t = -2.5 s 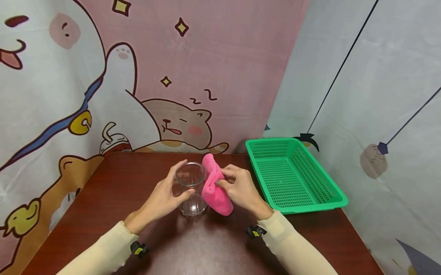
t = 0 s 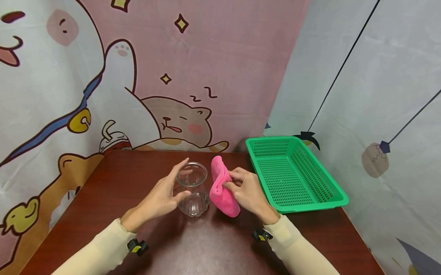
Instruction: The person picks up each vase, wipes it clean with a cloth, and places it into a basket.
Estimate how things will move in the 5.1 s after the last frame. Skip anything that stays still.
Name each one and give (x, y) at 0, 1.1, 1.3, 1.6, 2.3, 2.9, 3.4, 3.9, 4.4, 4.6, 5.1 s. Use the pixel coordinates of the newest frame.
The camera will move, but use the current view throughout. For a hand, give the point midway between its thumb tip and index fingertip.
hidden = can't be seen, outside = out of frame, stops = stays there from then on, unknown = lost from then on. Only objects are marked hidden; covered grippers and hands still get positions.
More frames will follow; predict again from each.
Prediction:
pink cloth: (222, 190) (215, 193) (212, 193) (209, 193) (209, 194) (212, 201) (214, 206) (217, 209) stops
right hand: (228, 179) (218, 183) (215, 183) (213, 182) (212, 182) (211, 189) (213, 193) (214, 198) stops

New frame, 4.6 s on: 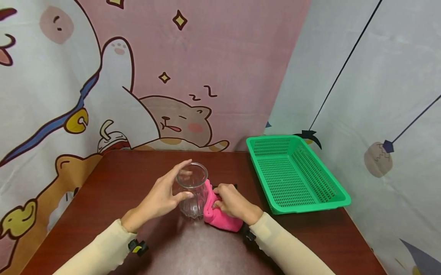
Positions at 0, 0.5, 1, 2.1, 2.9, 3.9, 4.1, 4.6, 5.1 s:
pink cloth: (218, 212) (217, 211) (216, 208) (212, 196) (210, 194) (210, 199) (211, 203) (216, 211) (218, 213)
right hand: (216, 204) (215, 201) (214, 195) (213, 182) (214, 178) (210, 185) (210, 188) (216, 200) (218, 205)

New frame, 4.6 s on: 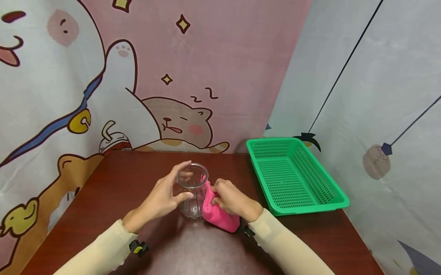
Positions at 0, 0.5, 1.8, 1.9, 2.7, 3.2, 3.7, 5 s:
pink cloth: (216, 212) (218, 214) (214, 210) (213, 208) (211, 198) (210, 197) (208, 201) (214, 214)
right hand: (216, 201) (218, 206) (212, 194) (212, 192) (213, 181) (214, 180) (211, 185) (215, 206)

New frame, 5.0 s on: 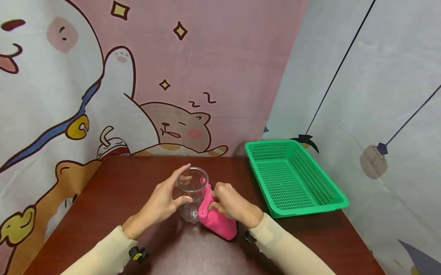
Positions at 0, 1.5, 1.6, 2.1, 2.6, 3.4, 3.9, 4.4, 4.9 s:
pink cloth: (214, 218) (217, 222) (217, 221) (216, 220) (215, 217) (211, 208) (210, 204) (210, 200) (210, 199)
right hand: (215, 209) (216, 213) (215, 213) (214, 210) (213, 203) (210, 194) (211, 188) (213, 185) (213, 181)

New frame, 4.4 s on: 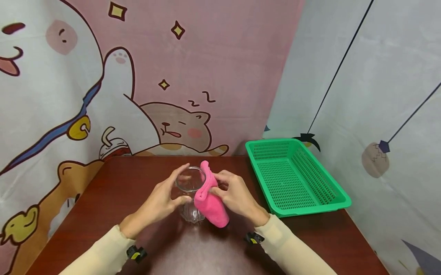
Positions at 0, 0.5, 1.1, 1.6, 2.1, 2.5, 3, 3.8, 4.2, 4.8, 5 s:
pink cloth: (209, 199) (210, 198) (209, 201) (209, 207) (217, 217) (219, 219) (219, 218) (213, 213) (210, 205) (210, 199) (211, 199)
right hand: (212, 184) (212, 180) (211, 182) (209, 193) (216, 205) (220, 211) (218, 209) (211, 196) (209, 190) (213, 180) (215, 180)

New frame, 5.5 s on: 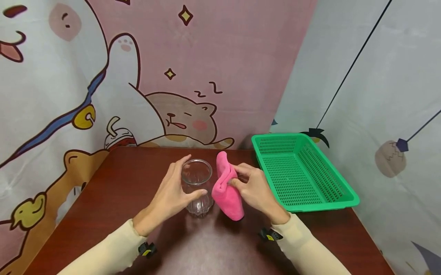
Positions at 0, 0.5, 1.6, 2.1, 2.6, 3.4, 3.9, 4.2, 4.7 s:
pink cloth: (226, 191) (232, 192) (227, 193) (221, 194) (219, 194) (218, 198) (220, 203) (222, 206) (226, 212)
right hand: (232, 173) (239, 174) (230, 175) (222, 175) (219, 179) (218, 185) (219, 192) (220, 195) (225, 203)

